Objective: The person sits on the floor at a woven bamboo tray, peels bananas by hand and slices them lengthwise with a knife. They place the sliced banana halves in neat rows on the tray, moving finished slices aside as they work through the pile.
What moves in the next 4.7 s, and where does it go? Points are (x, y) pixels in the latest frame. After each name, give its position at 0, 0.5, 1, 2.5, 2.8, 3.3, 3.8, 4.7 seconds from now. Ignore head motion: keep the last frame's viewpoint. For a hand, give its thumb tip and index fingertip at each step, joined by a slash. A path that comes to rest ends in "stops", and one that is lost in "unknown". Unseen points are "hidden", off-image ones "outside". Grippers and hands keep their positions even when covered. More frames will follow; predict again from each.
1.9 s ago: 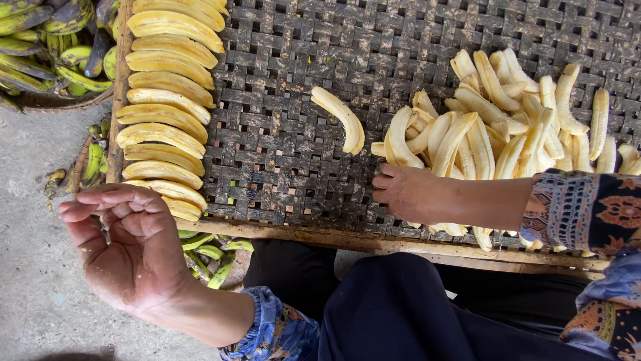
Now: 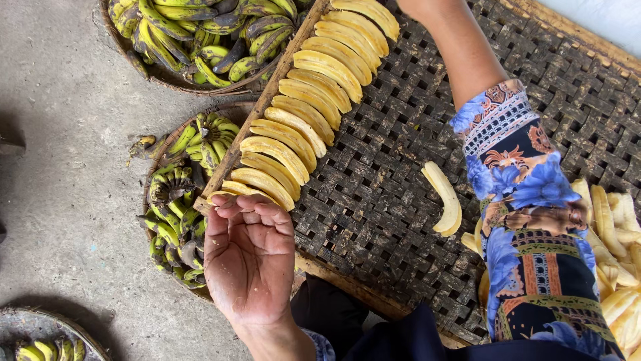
peeled banana slice: hidden outside hidden (424, 330) (409, 323) (401, 327) (428, 305) (428, 305)
left hand: (210, 211)/(214, 203) (209, 208)/(214, 200) (203, 210)/(204, 207) (180, 208)/(179, 226) (166, 201)/(170, 219) (156, 197)/(161, 215) (162, 194)/(168, 209) (152, 192)/(155, 204)

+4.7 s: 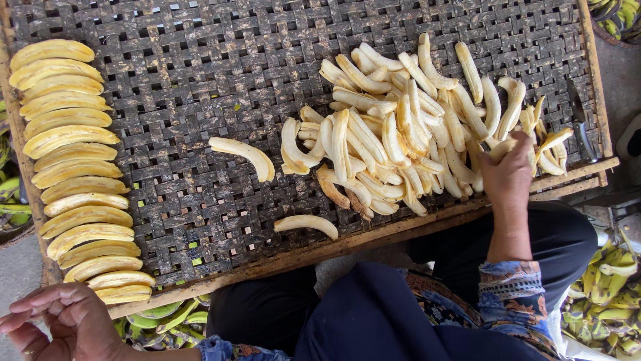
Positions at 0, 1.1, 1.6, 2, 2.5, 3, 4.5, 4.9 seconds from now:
peeled banana slice: (501, 150) outside outside outside (25, 2) (44, 14) stops
peeled banana slice: (513, 105) (513, 105) (513, 105) (513, 105) (513, 105) (513, 105) (505, 113) (529, 98)
left hand: (10, 325)/(18, 331) (40, 271)/(30, 261) (44, 267)/(37, 255) (50, 267)/(42, 256) (49, 273)/(42, 262) (85, 236)/(96, 233) (332, 127)/(336, 126) (328, 126)/(332, 125)
right hand: (481, 155)/(514, 136) (35, 19)/outside unknown

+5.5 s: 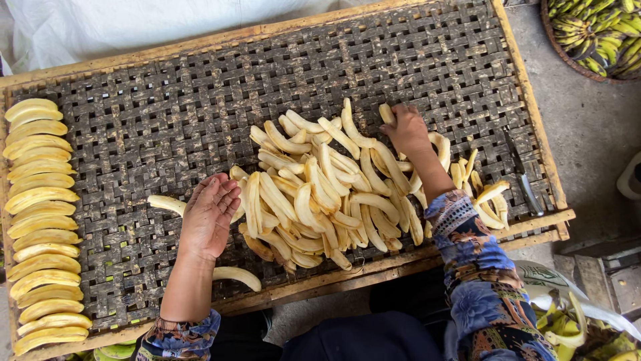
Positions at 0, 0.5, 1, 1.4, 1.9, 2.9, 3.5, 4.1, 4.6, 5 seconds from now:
peeled banana slice: (388, 115) (399, 112) (341, 153) (236, 120) (52, 84) (9, 49) (31, 73) (26, 69) (31, 71) (19, 73)
left hand: (213, 181)/(222, 179) (205, 181)/(214, 176) (182, 196)/(194, 191) (172, 201)/(184, 198) (127, 211)/(140, 206) (117, 218)/(128, 213) (126, 216)/(135, 210) (141, 215)/(151, 211) (140, 215)/(149, 211) (145, 213)/(153, 208)
right hand: (380, 126)/(394, 109) (388, 109)/(396, 96) (323, 142)/(318, 127) (242, 129)/(235, 117) (57, 93)/(48, 77) outside (49, 74)/(40, 66) (46, 67)/(39, 60) (82, 82)/(67, 74) (69, 81)/(53, 77)

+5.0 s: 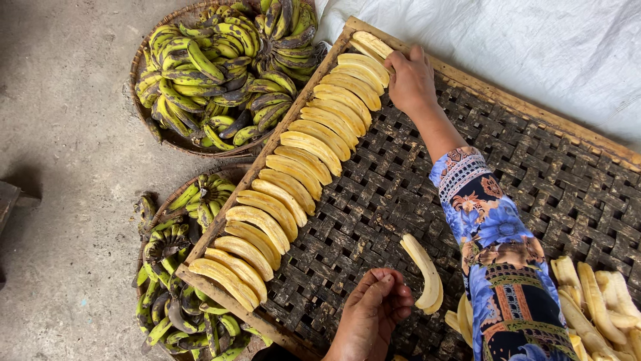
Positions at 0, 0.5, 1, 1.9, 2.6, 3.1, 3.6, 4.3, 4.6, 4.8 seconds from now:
peeled banana slice: outside outside outside outside outside outside outside outside outside (381, 346)
peeled banana slice: (427, 273) (427, 273) (427, 273) (394, 262) (271, 314) (293, 327) (285, 321) (292, 324) stops
left hand: (386, 276)/(395, 278) (384, 278)/(392, 281) (381, 272)/(391, 275) (432, 300)/(445, 300) (512, 336)/(531, 336) outside (253, 333)/(248, 328) (212, 338)/(212, 332) outside outside
right hand: (394, 76)/(387, 63) (373, 66)/(363, 56) (406, 57)/(404, 47) (405, 266)/(411, 259) (279, 317)/(284, 297) (304, 315)/(311, 307) (312, 325)/(310, 312) outside outside (378, 357)/(388, 342)

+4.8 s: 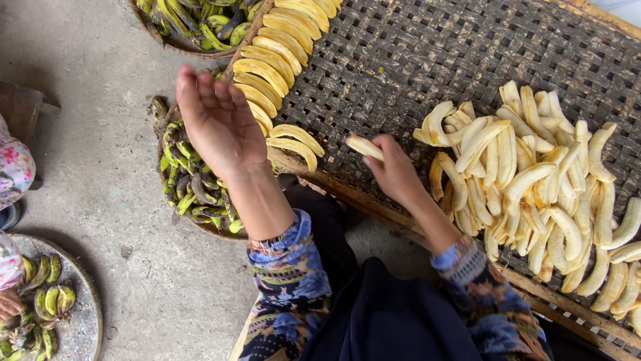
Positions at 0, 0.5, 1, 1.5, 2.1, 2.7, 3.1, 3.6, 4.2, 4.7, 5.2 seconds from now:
peeled banana slice: (367, 148) (291, 116) (308, 89) (298, 110) (305, 112) stops
peeled banana slice: (437, 122) (437, 122) (437, 122) (437, 122) (466, 111) (363, 82) (303, 97) stops
peeled banana slice: hidden hidden hidden hidden hidden hidden (432, 116) (391, 110) (341, 103) (330, 95) (304, 85)
left hand: (175, 82)/(180, 73) (157, 112)/(163, 101) (171, 107)/(178, 94) (176, 106)/(182, 94) (138, 126)/(144, 119) (127, 140)/(130, 133) (134, 138)/(136, 132) (134, 140)/(137, 135) (146, 132)/(148, 123) (146, 127)/(147, 120) (145, 130)/(147, 128)
right hand: (365, 157)/(372, 147) (293, 122)/(301, 108) (309, 102)/(316, 91) (314, 124)/(314, 116) (407, 136)/(419, 113) (378, 86)/(379, 79) (316, 97)/(316, 92) (398, 135)/(408, 117) (351, 85)/(351, 84) (311, 84)/(312, 76) (305, 85)/(313, 76)

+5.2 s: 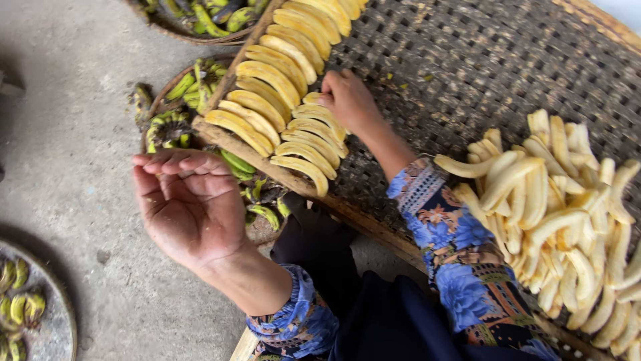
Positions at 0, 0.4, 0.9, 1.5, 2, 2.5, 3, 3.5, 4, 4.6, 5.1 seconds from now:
peeled banana slice: (314, 98) (330, 107) stops
peeled banana slice: (509, 179) (502, 183) (494, 188) (326, 87) (330, 71) (342, 84) stops
peeled banana slice: hidden hidden hidden (501, 176) (501, 176) (501, 176) (501, 176) (492, 185) (374, 58) (337, 64) (354, 32)
left hand: (134, 169)/(137, 172) (147, 164)/(153, 174) (163, 156)/(170, 160) (171, 151)/(173, 145) (170, 154)/(170, 149) (174, 151)/(175, 151) (174, 149)/(180, 159) (170, 153)/(177, 162) (176, 149)/(178, 153) (166, 153)/(165, 146) (170, 150)/(166, 145)
right hand: (316, 98)/(327, 89) (470, 179)/(464, 158) (493, 177)/(490, 161) (330, 99)/(330, 80) (333, 86)/(340, 69) (347, 94)/(351, 84) (379, 126)/(376, 109) (490, 183)/(482, 164) (386, 63)/(386, 50) (339, 74)/(345, 52) (355, 36)/(363, 24)

